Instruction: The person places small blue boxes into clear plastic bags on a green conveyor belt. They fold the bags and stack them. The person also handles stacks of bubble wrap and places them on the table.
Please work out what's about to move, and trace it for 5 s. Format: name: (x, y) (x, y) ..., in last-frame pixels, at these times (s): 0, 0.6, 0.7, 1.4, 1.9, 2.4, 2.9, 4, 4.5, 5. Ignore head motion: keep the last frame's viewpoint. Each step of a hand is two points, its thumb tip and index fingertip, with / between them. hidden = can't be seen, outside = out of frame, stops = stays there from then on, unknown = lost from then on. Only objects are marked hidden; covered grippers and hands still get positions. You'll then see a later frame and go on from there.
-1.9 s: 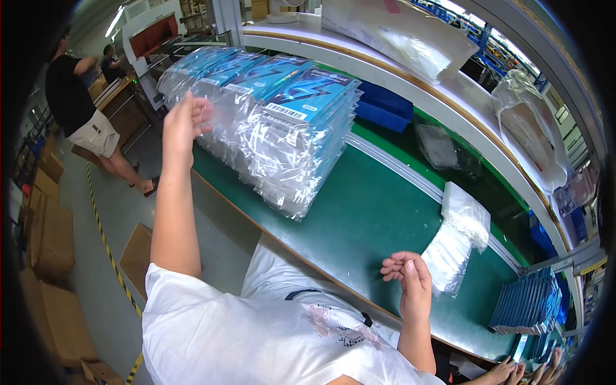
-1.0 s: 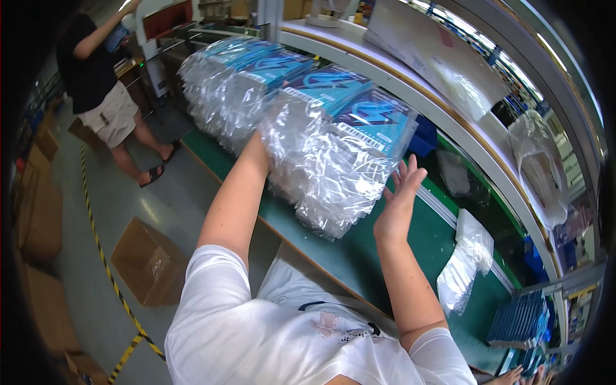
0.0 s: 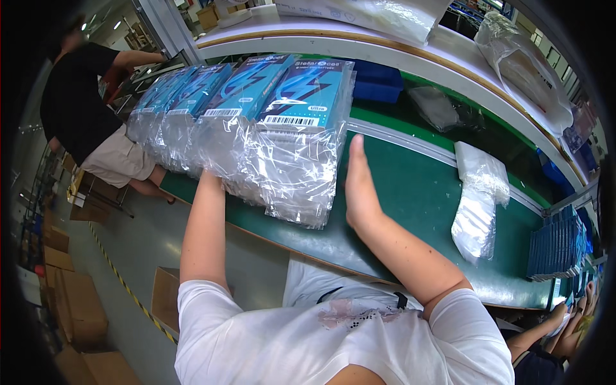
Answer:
stack of bagged blue boxes: (279, 135) (272, 131) (271, 131) (296, 137) stops
stack of blue boxes: (558, 245) (558, 245) (558, 245) (558, 245) (551, 246) (541, 241) (526, 221) (539, 230) stops
blue Stellar cell box: hidden hidden hidden hidden (574, 237) (564, 233) (549, 212) (451, 300) (455, 287) (463, 268)
left hand: (216, 113)/(234, 107) (220, 122)/(235, 117) (220, 123)/(233, 117) (203, 182)/(213, 175) (314, 253)/(311, 245) (427, 252)/(436, 241) (446, 243)/(467, 236) (454, 244)/(459, 239) (447, 236)/(448, 232) (460, 250)/(457, 241)
right hand: (359, 136)/(345, 134) (328, 139)/(317, 151) (328, 138)/(316, 150) (529, 257)/(529, 244) (521, 265)/(544, 278) (512, 269)/(535, 271) (498, 274)/(531, 262) (468, 289)/(456, 268) (468, 281)/(464, 259) (473, 272)/(471, 271)

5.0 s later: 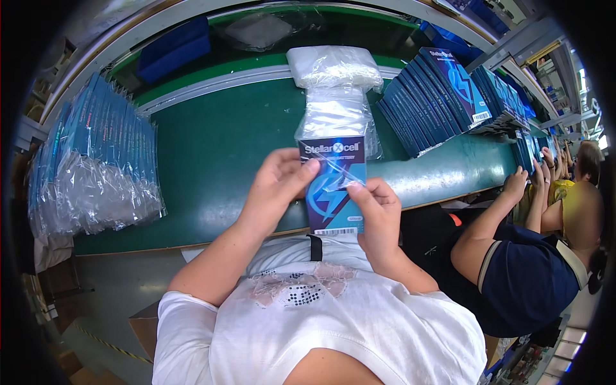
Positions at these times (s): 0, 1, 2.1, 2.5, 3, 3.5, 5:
blue Stellar cell box: (334, 187) (244, 137) (170, 145) stops
clear plastic bag: (333, 149) (241, 153) (174, 158) stops
flat stack of clear bags: (339, 114) (339, 114) (342, 122) (342, 120) (355, 103) (321, 150) (260, 116)
left hand: (314, 168)/(314, 157) (236, 168)/(231, 137) (335, 158)/(323, 128) (332, 154)/(322, 126) (304, 118)/(318, 121) (314, 130)/(317, 123) (271, 182)/(274, 148)
right hand: (351, 185)/(350, 185) (309, 194)/(315, 139) (355, 126)/(372, 135) (353, 129)/(368, 122) (375, 121)/(371, 119) (347, 175)/(338, 170) (265, 61)/(262, 48)

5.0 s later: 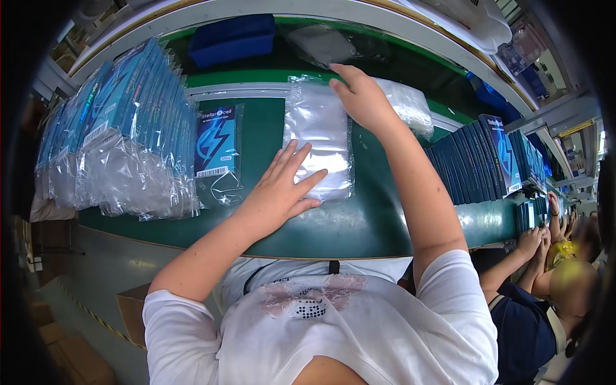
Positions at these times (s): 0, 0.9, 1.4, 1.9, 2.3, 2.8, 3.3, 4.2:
flat stack of clear bags: (320, 140) (320, 137) (324, 137) (327, 159) stops
wrapped pack of clear bags: (402, 106) (384, 101) (386, 99) (395, 103) stops
clear plastic bag: hidden hidden hidden (326, 149) (330, 165) (281, 259) (328, 161) (322, 161)
left hand: (315, 206)/(325, 173) (314, 186)/(304, 139) (311, 131)/(291, 100) (310, 148)/(312, 126) (282, 176)/(277, 189) (276, 252)/(279, 244) (314, 161)/(305, 149) (312, 230)/(305, 168)
right hand: (333, 83)/(331, 67) (378, 97)/(368, 61) (395, 119)/(395, 91) (324, 215)/(325, 205) (348, 225)/(345, 219) (352, 257)/(339, 242) (345, 158)/(353, 151) (350, 120)/(349, 104)

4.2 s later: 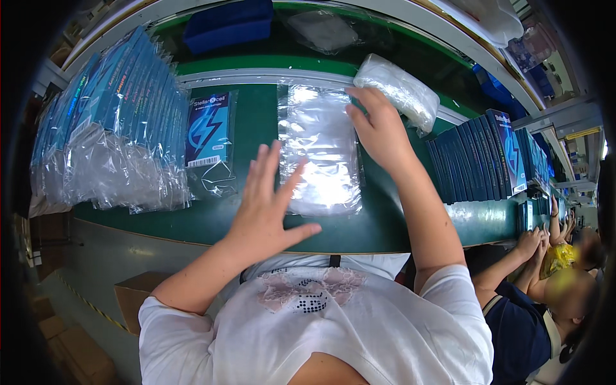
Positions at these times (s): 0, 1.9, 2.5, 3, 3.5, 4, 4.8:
flat stack of clear bags: (320, 147) (320, 147) (320, 147) (320, 147) (320, 147) (335, 144) (340, 143)
wrapped pack of clear bags: (398, 90) (398, 90) (398, 90) (398, 90) (398, 90) (398, 90) (414, 85)
clear plastic bag: (321, 150) (331, 141) (328, 104) (391, 84) (325, 145) hidden hidden
left hand: (308, 222)/(302, 157) (334, 218)/(338, 179) (335, 218)/(338, 177) (332, 215)/(333, 170) (300, 170)/(280, 133) (321, 136)/(299, 106) (324, 222)/(335, 176)
right hand: (351, 108)/(350, 91) (338, 83)/(330, 77) (349, 53)/(355, 52) (453, 18)/(434, 5) (338, 93)/(340, 74) (359, 147)/(373, 120) (408, 97)/(418, 80)

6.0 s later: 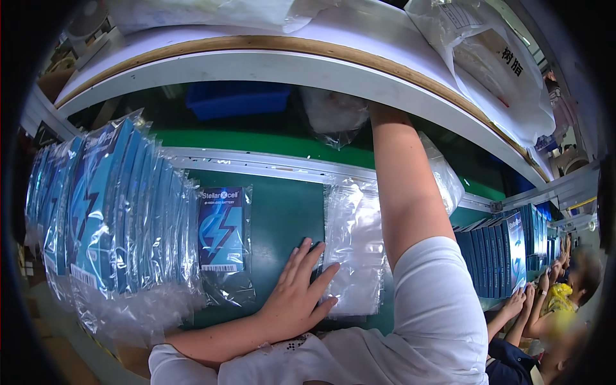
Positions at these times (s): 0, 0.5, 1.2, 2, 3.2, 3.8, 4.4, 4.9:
folded bundle of clear bags: (335, 112) (335, 105) (328, 378) (221, 362) (351, 308) (370, 310) (424, 310) (428, 308)
clear plastic wrapper: (337, 123) (339, 116) (351, 375) (160, 361) hidden hidden hidden hidden
left hand: (334, 301)/(337, 267) (336, 297)/(338, 262) (311, 375)/(289, 364) outside (316, 322)/(325, 290) (382, 317)/(379, 294) (448, 307)/(444, 306) (427, 318)/(409, 300)
right hand: (363, 63)/(363, 61) (365, 62)/(356, 61) (395, 317)/(386, 286) (243, 351)/(233, 328) (349, 356)/(367, 311) (412, 322)/(415, 305) (405, 349)/(440, 304) (458, 323)/(437, 307)

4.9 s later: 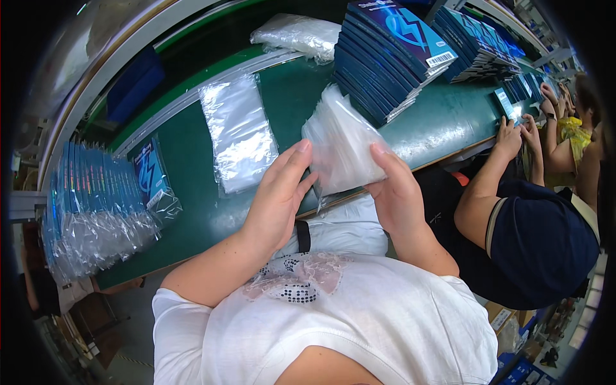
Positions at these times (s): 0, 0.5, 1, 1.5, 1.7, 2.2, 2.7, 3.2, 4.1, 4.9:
folded bundle of clear bags: (342, 144) (307, 151) (318, 166) (324, 163) (327, 160) (327, 155) (332, 149) (331, 156) (312, 152) (320, 160)
left hand: (300, 141)/(313, 145) (299, 152)/(312, 142) (273, 184)/(276, 171) (242, 166)/(281, 159) (246, 170)/(285, 160) (302, 151)/(307, 149) (336, 143)/(297, 142) (339, 145)/(311, 141) (312, 161)/(316, 144) (276, 191)/(280, 164)
right hand: (382, 141)/(348, 138) (363, 147)/(338, 149) (381, 155)/(383, 141) (379, 154)/(395, 126) (381, 153)/(391, 129) (371, 156)/(373, 132) (340, 181)/(350, 140) (349, 171)/(352, 135) (337, 176)/(338, 137) (364, 168)/(389, 136)

